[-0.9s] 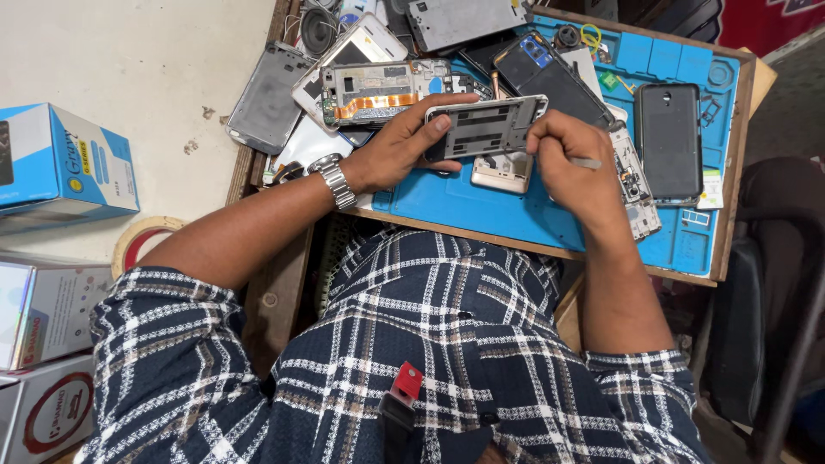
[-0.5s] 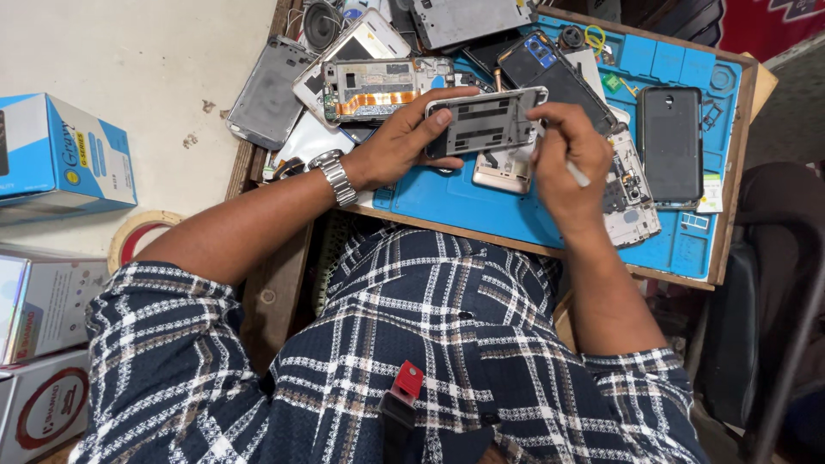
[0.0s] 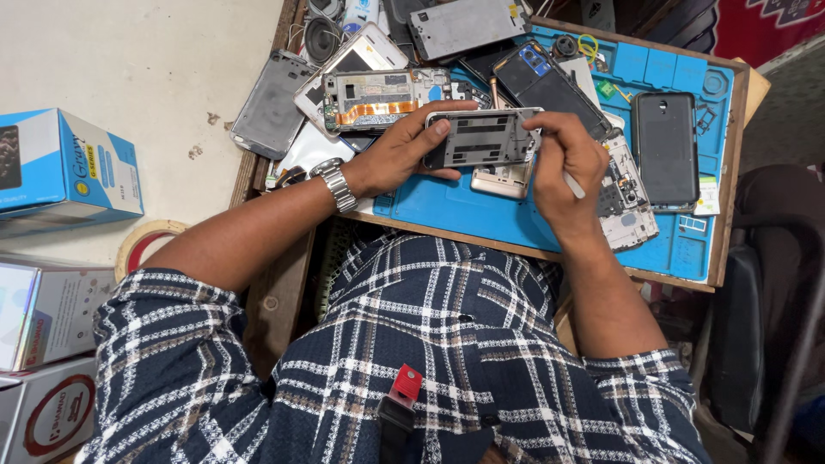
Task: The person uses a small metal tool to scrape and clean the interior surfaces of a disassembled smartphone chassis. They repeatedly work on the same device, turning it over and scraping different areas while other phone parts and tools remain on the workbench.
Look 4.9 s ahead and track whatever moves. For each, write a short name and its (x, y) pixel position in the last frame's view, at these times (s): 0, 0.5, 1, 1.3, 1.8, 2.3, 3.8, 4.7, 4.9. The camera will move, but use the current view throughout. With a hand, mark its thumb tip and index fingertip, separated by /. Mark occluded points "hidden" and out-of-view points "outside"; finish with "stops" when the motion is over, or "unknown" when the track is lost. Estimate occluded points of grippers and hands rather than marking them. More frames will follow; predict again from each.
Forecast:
thin metal scraping tool: (561, 170) (524, 176) (505, 174) (505, 174) (534, 166) (530, 178) (481, 182) (524, 166) (504, 173)
right hand: (551, 132)/(531, 123) (512, 146)/(491, 129) (495, 156)/(478, 140) (497, 157)/(478, 138) (534, 150)/(511, 144) (522, 159)/(509, 162) (475, 163)/(450, 155) (500, 153)/(498, 147) (492, 167)/(476, 158)

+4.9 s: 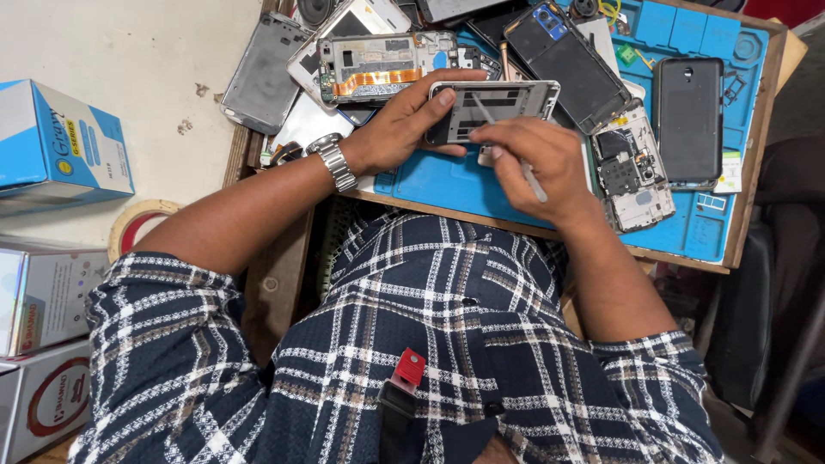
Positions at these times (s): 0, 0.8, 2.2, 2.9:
thin metal scraping tool: (512, 151) (483, 152) (540, 158) (546, 145)
right hand: (499, 144)/(481, 134) (478, 144)/(463, 140) (528, 146)/(525, 152) (543, 119)/(521, 111)

